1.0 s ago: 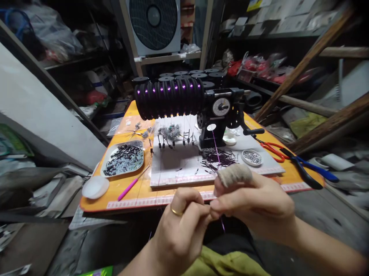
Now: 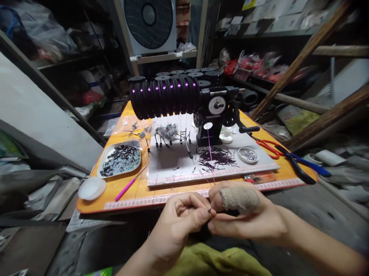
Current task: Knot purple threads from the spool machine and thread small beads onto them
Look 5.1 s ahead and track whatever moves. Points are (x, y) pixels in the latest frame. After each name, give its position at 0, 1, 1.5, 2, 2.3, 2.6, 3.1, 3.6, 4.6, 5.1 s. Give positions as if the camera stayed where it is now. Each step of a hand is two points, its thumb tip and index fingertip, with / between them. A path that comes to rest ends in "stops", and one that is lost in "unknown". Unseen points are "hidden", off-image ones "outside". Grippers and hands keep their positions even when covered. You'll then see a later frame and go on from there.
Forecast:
purple thread: (213, 173) (214, 154) (214, 173) (210, 161) (212, 172) (210, 155) (211, 172) (207, 173) (211, 175) (212, 155)
left hand: (214, 210)/(208, 222) (207, 213)/(216, 218) (210, 211)/(208, 223) (204, 211)/(203, 222) (208, 213)/(203, 224) (203, 218)/(214, 221) (206, 212)/(203, 225) (203, 212)/(200, 224) (208, 212)/(205, 227) (201, 217)/(211, 220)
right hand: (211, 223)/(217, 217) (210, 182)/(201, 181) (211, 220)/(215, 218) (213, 201)/(204, 203) (209, 227)/(208, 220) (204, 186)/(197, 190) (209, 224)/(211, 221) (209, 217)/(210, 219) (213, 229)/(215, 226) (209, 199)/(204, 206)

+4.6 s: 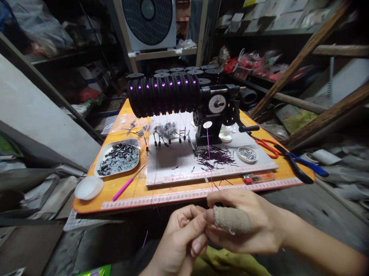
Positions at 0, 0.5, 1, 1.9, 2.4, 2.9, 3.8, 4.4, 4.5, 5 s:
purple thread: (210, 175) (212, 155) (210, 159) (211, 168) stops
left hand: (208, 213)/(204, 227) (201, 218)/(210, 221) (193, 215)/(200, 215) (194, 213)/(199, 214) (194, 216)/(201, 214) (193, 218)/(199, 218) (194, 220)/(202, 217) (194, 212)/(204, 214) (193, 211)/(203, 217) (203, 211)/(198, 217)
right hand: (212, 230)/(214, 227) (209, 199)/(204, 207) (216, 198)/(203, 192) (214, 209)/(206, 210) (214, 209)/(206, 210) (215, 213)/(209, 212) (214, 210)/(213, 217) (211, 208)/(205, 212) (211, 209)/(204, 211) (212, 210)/(200, 209)

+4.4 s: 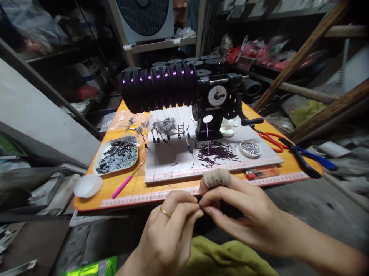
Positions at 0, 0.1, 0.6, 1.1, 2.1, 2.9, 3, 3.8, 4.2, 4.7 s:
purple thread: (209, 164) (209, 164) (209, 163) (220, 154) (203, 156) (204, 157) (204, 157) (203, 158) (204, 157) (203, 164)
small silver swivel ring: hidden hidden hidden (203, 188) (194, 200) (190, 191) (190, 191) (187, 190) (192, 187) (187, 200)
left hand: (192, 210)/(202, 212) (191, 209)/(202, 215) (201, 209)/(196, 215) (174, 186)/(177, 187) (179, 171)/(179, 175) (191, 194)/(194, 196) (190, 193)/(194, 195) (188, 195)/(189, 181) (170, 195)/(172, 200) (179, 210)/(195, 210)
right hand: (210, 206)/(204, 210) (210, 207)/(202, 210) (211, 208)/(198, 207) (214, 189)/(208, 187) (203, 196)/(201, 198) (200, 191)/(196, 191) (199, 189)/(196, 191) (199, 191)/(192, 192) (202, 189)/(194, 190) (200, 199)/(193, 197)

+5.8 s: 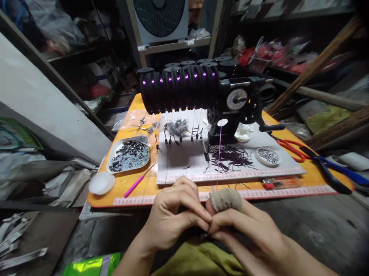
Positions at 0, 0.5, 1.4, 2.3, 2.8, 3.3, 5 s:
blue and black handled pliers: (330, 168) (330, 168) (330, 168) (330, 168) (330, 168) (362, 165) hidden
pink handled hook needle: (135, 186) (135, 186) hidden hidden hidden (189, 254) hidden
purple thread: (219, 173) (198, 175) (205, 168) (199, 181) (190, 191) (183, 200) (181, 218)
small silver swivel ring: (204, 235) (169, 239) (183, 208) hidden hidden hidden hidden
left hand: (208, 220)/(209, 219) (146, 212)/(147, 204) (170, 230)/(180, 217) outside unknown
right hand: (218, 225)/(211, 233) (187, 230)/(176, 240) (191, 213)/(187, 211) (190, 211)/(183, 200) (305, 171)/(307, 150) (358, 173)/outside unknown

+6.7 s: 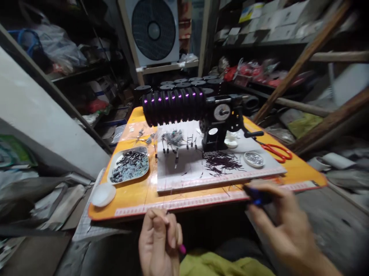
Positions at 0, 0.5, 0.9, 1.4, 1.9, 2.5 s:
blue and black handled pliers: (258, 196) (290, 159) (284, 166) stops
purple thread: (169, 201) (167, 205) (165, 209) hidden hidden hidden
right hand: (249, 201)/(250, 185) (274, 166)/(269, 152) (175, 199)/(151, 183) (192, 181)/(166, 175) (180, 192)/(158, 182) (178, 181)/(160, 162)

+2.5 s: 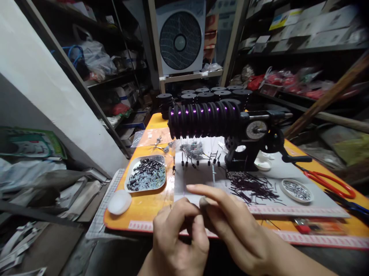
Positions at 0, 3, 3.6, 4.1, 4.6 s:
red handled scissors: (327, 182) outside outside (277, 239) (311, 178)
purple thread: hidden (207, 233) (200, 235) (201, 222) (203, 201)
left hand: (198, 215)/(207, 225) (211, 255)/(213, 260) (208, 259)/(209, 257) (202, 245)/(204, 241) (201, 233)/(204, 208)
right hand: (208, 212)/(190, 186) outside/(229, 263) outside/(232, 264) unknown

